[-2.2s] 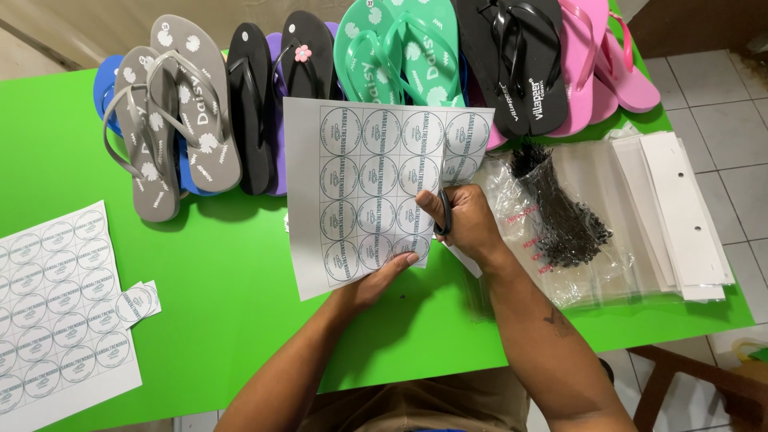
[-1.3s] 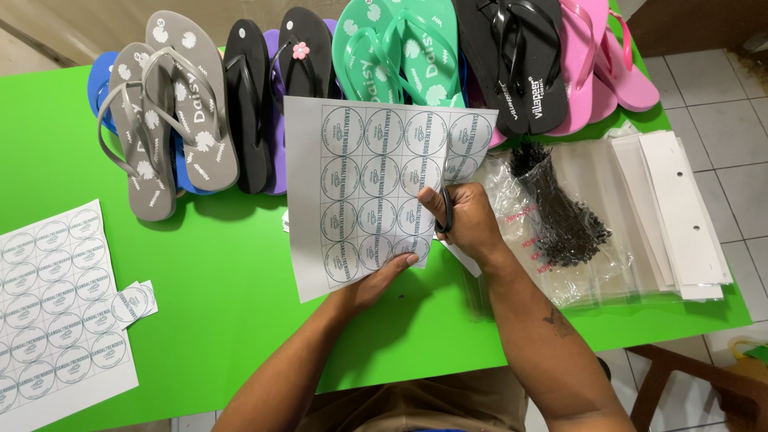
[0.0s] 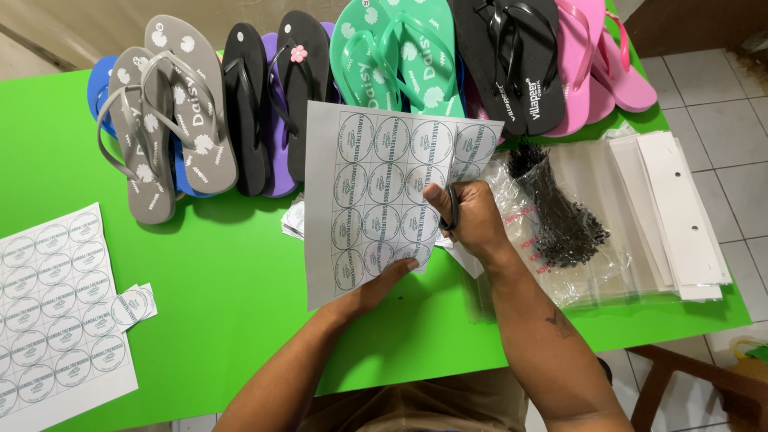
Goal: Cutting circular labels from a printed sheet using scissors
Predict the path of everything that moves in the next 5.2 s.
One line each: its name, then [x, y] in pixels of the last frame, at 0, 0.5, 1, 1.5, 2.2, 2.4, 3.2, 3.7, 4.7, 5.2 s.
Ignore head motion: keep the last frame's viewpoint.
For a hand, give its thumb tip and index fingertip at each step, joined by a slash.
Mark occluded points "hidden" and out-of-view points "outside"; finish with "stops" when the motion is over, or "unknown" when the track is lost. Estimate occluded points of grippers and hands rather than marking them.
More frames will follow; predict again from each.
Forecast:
black-handled scissors: [451, 200] [457, 199] [457, 198] [459, 196] [486, 164] [502, 166] [480, 163] [467, 182] [441, 190] [403, 218]
printed label sheet: [377, 199] [378, 200] [383, 200] [388, 202] [223, 219] [220, 233] [208, 268] stops
strip of round labels: [476, 150] [481, 150] [480, 149] [468, 162] [443, 198] [443, 197] [442, 196] [416, 212] [345, 208] [308, 207]
left hand: [414, 248]/[411, 251] [409, 246]/[407, 250] [404, 243]/[404, 250] [399, 241]/[399, 251] [293, 247]/[295, 253] [273, 261]/[281, 269] [341, 318]/[345, 297] [424, 237]/[406, 206] [391, 206]/[389, 212] [353, 193]/[353, 191]
right hand: [421, 182]/[444, 222] [427, 180]/[448, 220] [429, 176]/[449, 219] [430, 176]/[452, 218] [467, 155]/[444, 179] [482, 142]/[475, 151] [454, 163]/[494, 149] [424, 189]/[451, 161] [403, 205]/[423, 173] [379, 231]/[395, 244]

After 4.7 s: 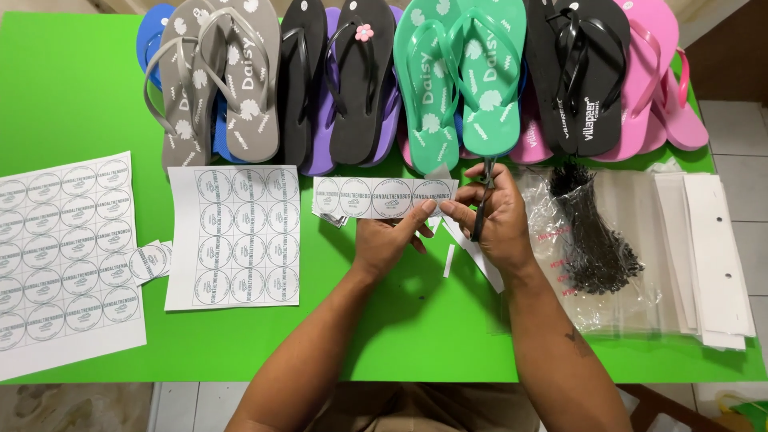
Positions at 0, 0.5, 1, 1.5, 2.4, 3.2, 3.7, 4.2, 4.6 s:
black-handled scissors: [485, 196] [443, 218] [431, 234] stops
strip of round labels: [384, 198] [348, 191] [357, 193] [366, 195] [364, 192] [362, 192] [368, 193] [353, 196] [360, 198]
left hand: [434, 204]/[427, 210] [398, 185]/[396, 183] [406, 190]/[400, 181] [409, 192]/[406, 186] [408, 193]/[405, 184] [406, 191]/[403, 183] [409, 191]/[405, 184] [408, 192]/[407, 192] [416, 192]/[411, 189]
right hand: [444, 204]/[468, 176] [416, 228]/[428, 243] [413, 240]/[427, 261] [417, 236]/[422, 261] [414, 235]/[425, 265] [409, 234]/[427, 269] [405, 240]/[425, 266] stops

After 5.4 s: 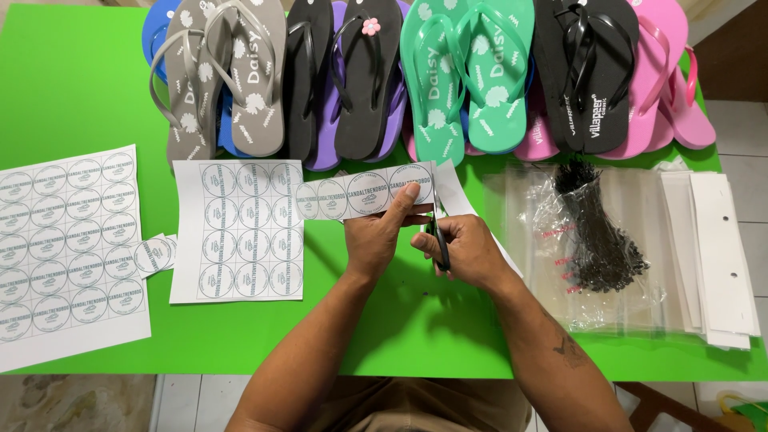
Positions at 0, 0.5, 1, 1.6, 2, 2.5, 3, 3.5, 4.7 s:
strip of round labels: [364, 193] [369, 192] [368, 193] [370, 193] [371, 195] [372, 194] [373, 195] [372, 194] [352, 174]
left hand: [419, 188]/[416, 185] [422, 191]/[417, 188] [421, 191]/[416, 187] [423, 191]/[419, 185] [425, 194]/[419, 188] [424, 195]/[420, 190] [427, 196]/[419, 186] [424, 196]/[416, 183] [385, 172]/[384, 170]
right hand: [411, 237]/[429, 257] [414, 233]/[430, 255] [413, 233]/[430, 254] [412, 231]/[429, 253] [415, 229]/[431, 251] [415, 229]/[432, 251] [416, 227]/[432, 250] [416, 225]/[432, 251] [422, 225]/[428, 253]

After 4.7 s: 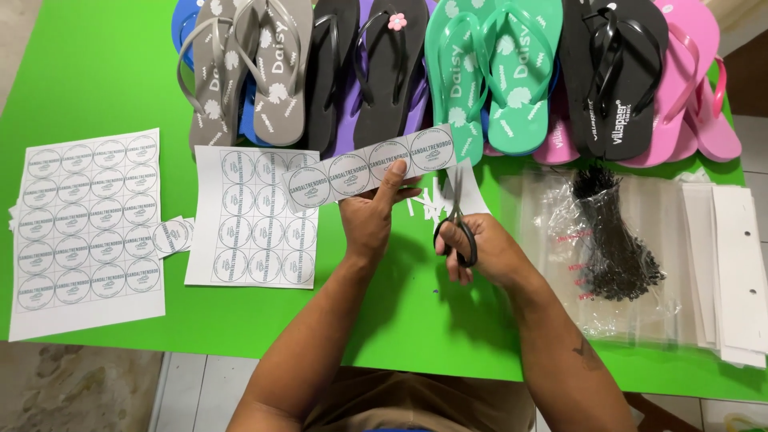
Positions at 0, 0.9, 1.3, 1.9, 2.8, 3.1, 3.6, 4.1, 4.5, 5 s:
black-handled scissors: [456, 217] [449, 231] stops
strip of round labels: [371, 167] [404, 185] [404, 185] [402, 184] [399, 183] [399, 182] [398, 183] [402, 185] stops
left hand: [405, 166]/[403, 164] [437, 192]/[434, 191] [438, 192]/[434, 189] [435, 192]/[430, 190] [437, 185]/[431, 184] [437, 185]/[430, 184] [435, 178]/[432, 180] [436, 191]/[431, 189] [436, 189]/[430, 187] [440, 194]/[427, 184]
right hand: [438, 220]/[442, 250] [425, 234]/[438, 260] [425, 234]/[437, 260] [424, 232]/[437, 262] [421, 232]/[437, 262] [421, 232]/[438, 262] [419, 235]/[438, 262] [421, 232]/[438, 259] stops

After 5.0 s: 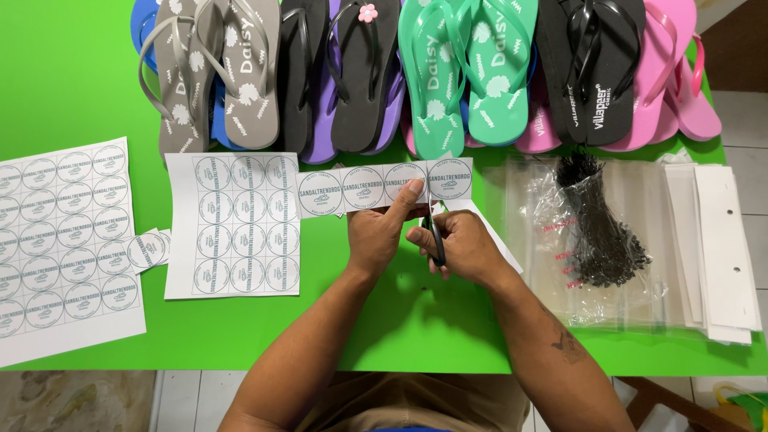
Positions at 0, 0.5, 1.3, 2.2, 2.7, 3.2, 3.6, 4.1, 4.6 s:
black-handled scissors: [433, 224] [434, 223] [432, 223] [432, 223] [424, 232] [433, 221] [430, 224] [435, 218] [449, 207]
strip of round labels: [383, 187] [383, 189] [379, 190] [369, 191] [284, 162] [275, 156] [293, 168] [320, 204] [349, 183]
single square-cut label: hidden hidden [450, 183] [450, 189] [351, 149] [324, 186] [310, 191] stops
left hand: [421, 191]/[407, 182] [430, 194]/[416, 182] [429, 190]/[416, 180] [427, 194]/[416, 189] [346, 149]/[334, 145] [337, 164]/[324, 191] [322, 171]/[314, 172] [324, 178]/[315, 171] [411, 201]/[392, 212]
right hand: [405, 229]/[423, 254] [407, 228]/[424, 254] [404, 227]/[423, 253] [406, 225]/[424, 254] [398, 249]/[420, 263] [406, 235]/[422, 251] [402, 237]/[419, 254] [406, 232]/[418, 243] [408, 223]/[435, 187]

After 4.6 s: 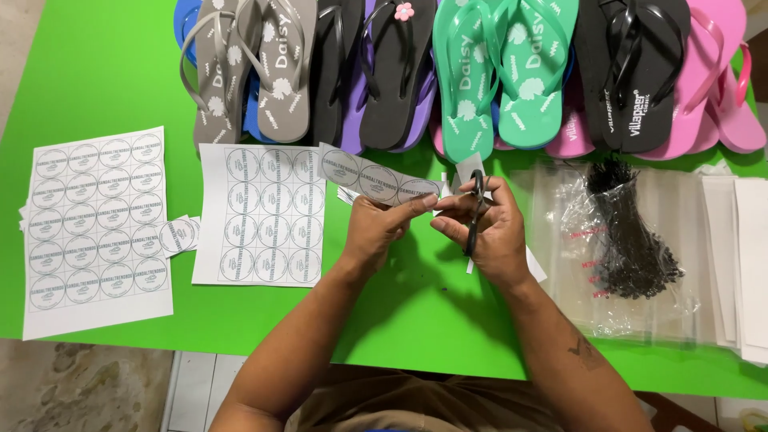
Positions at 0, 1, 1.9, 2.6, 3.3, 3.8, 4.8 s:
black-handled scissors: [476, 209] [510, 199] [442, 242] [446, 239] [447, 236] stops
strip of round labels: [378, 180] [414, 176] [395, 169] [419, 187] [422, 189] [419, 187] [414, 183]
left hand: [440, 201]/[420, 211] [425, 193]/[414, 206] [413, 184]/[408, 191] [437, 204]/[434, 201] [440, 205]/[438, 202] [436, 205]/[434, 202] [433, 200]/[432, 199]
right hand: [435, 222]/[463, 189] [466, 200]/[494, 167] [424, 250]/[442, 277] [422, 245]/[444, 270] [422, 241]/[440, 265] stops

